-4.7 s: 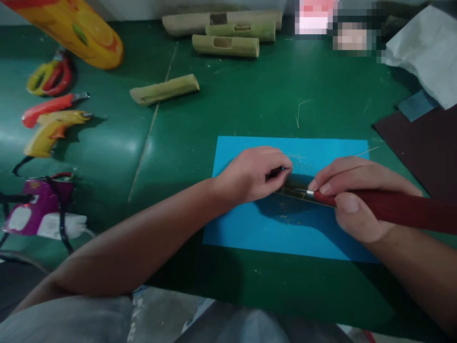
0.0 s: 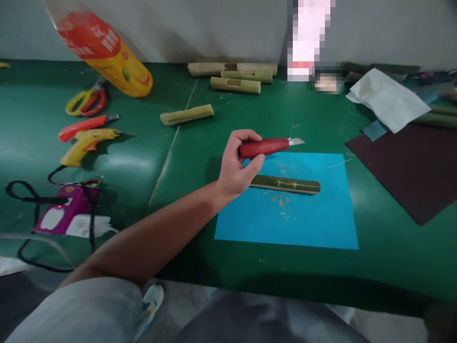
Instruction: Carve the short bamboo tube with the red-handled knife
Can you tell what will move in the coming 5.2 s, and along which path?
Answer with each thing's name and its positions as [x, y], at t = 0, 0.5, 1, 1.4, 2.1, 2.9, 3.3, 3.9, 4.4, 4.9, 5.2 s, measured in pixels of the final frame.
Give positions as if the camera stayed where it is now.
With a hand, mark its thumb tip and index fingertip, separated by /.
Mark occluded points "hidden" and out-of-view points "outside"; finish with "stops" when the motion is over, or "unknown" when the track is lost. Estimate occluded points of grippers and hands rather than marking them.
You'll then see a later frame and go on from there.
red-handled carving knife: [270, 147] [266, 144] [262, 142] [266, 152] [268, 171] [259, 181] [254, 176] [263, 180] [262, 181] [260, 182] [254, 176]
short dark green bamboo tube: [284, 185] [284, 185] [284, 185] [280, 183] [286, 187] [290, 185] [289, 185] [295, 186] [294, 186] [294, 186] [287, 185]

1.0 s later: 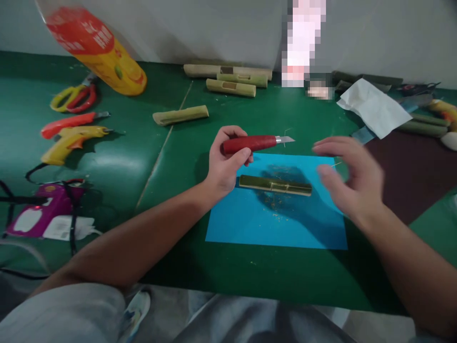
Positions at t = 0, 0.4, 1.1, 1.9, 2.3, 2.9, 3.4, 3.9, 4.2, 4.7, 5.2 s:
red-handled carving knife: [255, 144] [259, 154] [260, 172] [251, 183] [246, 177] [255, 181] [254, 183] [252, 183] [246, 178] [254, 181] [249, 180]
short dark green bamboo tube: [275, 186] [273, 185] [278, 188] [283, 187] [281, 187] [287, 188] [286, 188] [286, 188] [280, 187] [287, 188] [283, 187]
left hand: [254, 150]/[243, 139] [262, 163]/[254, 145] [268, 188]/[269, 167] [280, 198]/[282, 187] [276, 186]/[275, 181] [279, 194]/[284, 186] [279, 196]/[284, 187] [281, 196]/[281, 189] [277, 187]/[276, 181] [280, 194]/[284, 187] [278, 189]/[277, 185]

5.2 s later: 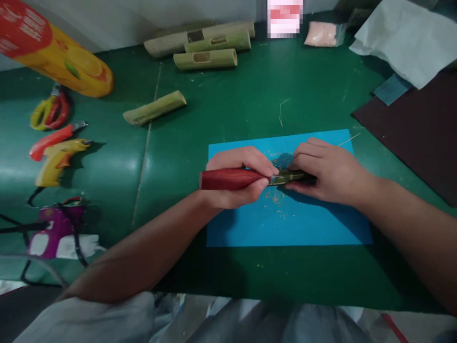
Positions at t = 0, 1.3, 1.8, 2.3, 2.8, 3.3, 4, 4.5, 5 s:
red-handled carving knife: [234, 179] [218, 174] [229, 179] [235, 180] [235, 178] [232, 177] [237, 178] [241, 185] [236, 185]
left hand: [274, 185]/[272, 180] [269, 183]/[265, 177] [271, 183]/[269, 178] [278, 189]/[274, 182] [276, 186]/[274, 180] [274, 184]/[272, 180] [277, 187]/[277, 179] [281, 192]/[281, 186] [278, 189]/[275, 185]

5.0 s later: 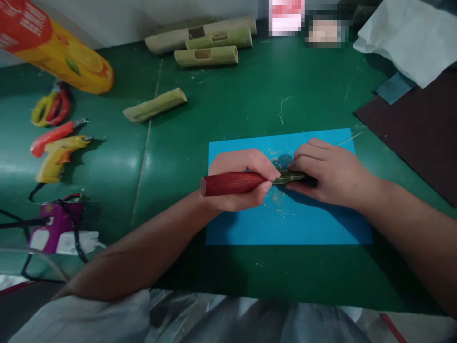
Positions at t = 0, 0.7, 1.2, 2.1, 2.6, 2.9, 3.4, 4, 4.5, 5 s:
red-handled carving knife: [236, 183] [242, 174] [230, 172] [238, 182] [241, 176] [242, 183] [236, 174] [239, 180] [239, 174] [241, 178]
left hand: [278, 188]/[275, 184] [281, 188]/[278, 177] [276, 179]/[270, 176] [280, 184]/[278, 183] [279, 187]/[281, 178] [283, 188]/[282, 184] [278, 186]/[279, 175] [280, 186]/[279, 182] [279, 187]/[277, 177] [281, 187]/[280, 183]

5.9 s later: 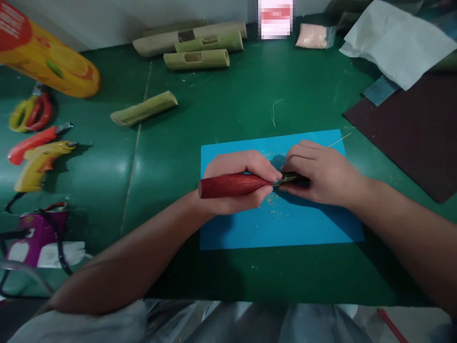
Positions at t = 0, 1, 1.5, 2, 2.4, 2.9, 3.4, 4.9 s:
red-handled carving knife: [237, 186] [238, 187] [232, 184] [217, 175] [213, 178] [219, 184] [223, 211] [216, 183]
short dark green bamboo tube: [287, 179] [287, 179] [282, 179] [275, 180] stops
left hand: [276, 192]/[276, 187] [274, 191]/[277, 187] [266, 182]/[270, 187] [263, 175]/[258, 177] [259, 175]/[255, 179] [265, 192]/[264, 183] [267, 212]/[272, 202] [260, 185]/[267, 180]

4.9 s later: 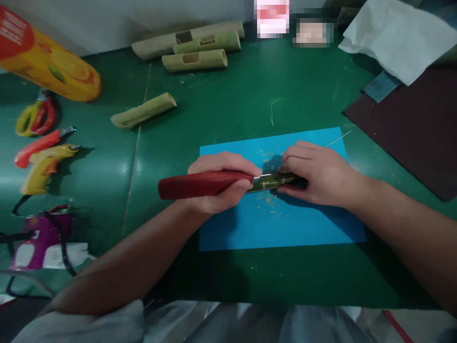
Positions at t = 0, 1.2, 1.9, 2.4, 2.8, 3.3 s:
red-handled carving knife: [210, 184] [228, 192] [220, 192] [234, 193] stops
short dark green bamboo tube: [272, 182] [281, 181] [277, 181] [284, 179] [279, 180] [283, 180]
left hand: [256, 185]/[263, 180] [270, 201]/[274, 189] [266, 193]/[269, 186] [274, 203]/[275, 187] [269, 191]/[269, 189] [273, 194]/[275, 185]

